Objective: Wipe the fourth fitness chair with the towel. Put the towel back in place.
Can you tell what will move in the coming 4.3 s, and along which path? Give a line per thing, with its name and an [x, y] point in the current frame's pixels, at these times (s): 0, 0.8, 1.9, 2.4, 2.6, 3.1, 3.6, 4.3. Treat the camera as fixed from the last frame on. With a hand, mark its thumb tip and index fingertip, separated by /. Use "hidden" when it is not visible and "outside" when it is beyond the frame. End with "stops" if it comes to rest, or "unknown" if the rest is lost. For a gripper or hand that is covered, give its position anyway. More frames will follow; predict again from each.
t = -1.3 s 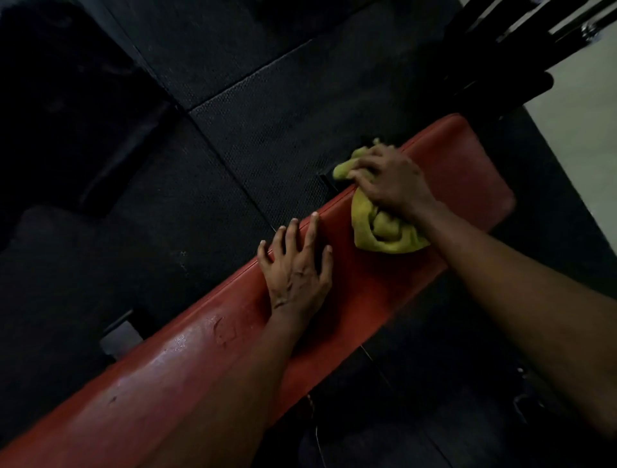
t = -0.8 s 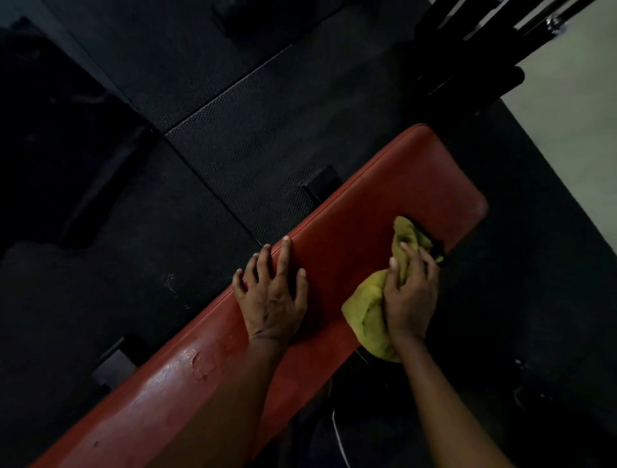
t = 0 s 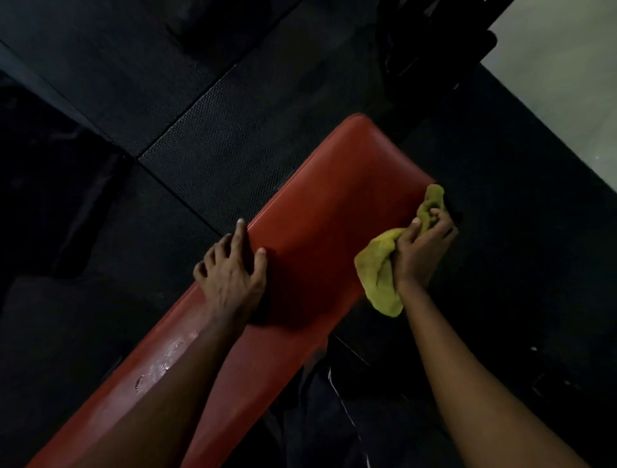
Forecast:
yellow towel: [388, 261] [374, 229] [405, 153] hidden hidden hidden hidden hidden
left hand: [262, 247]/[237, 217] [303, 221]/[270, 190] [258, 169]/[238, 140] unknown
right hand: [418, 223]/[430, 216] [344, 189]/[329, 176] [379, 63]/[387, 69] unknown

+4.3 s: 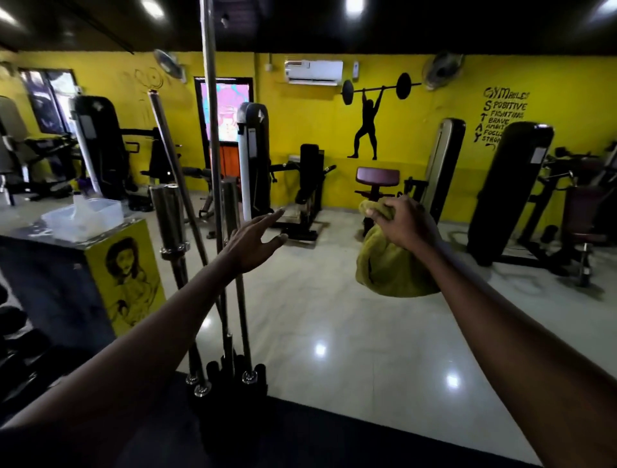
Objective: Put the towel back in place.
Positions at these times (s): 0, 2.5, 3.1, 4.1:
yellow towel: [393, 259] [219, 163] [159, 164] [88, 209]
left hand: [289, 236]/[284, 207] [183, 170]/[168, 162] [134, 172]/[120, 164] [100, 193]/[93, 189]
right hand: [368, 211]/[380, 208] [206, 147]/[207, 152] [141, 149]/[144, 154] [81, 201]/[77, 199]

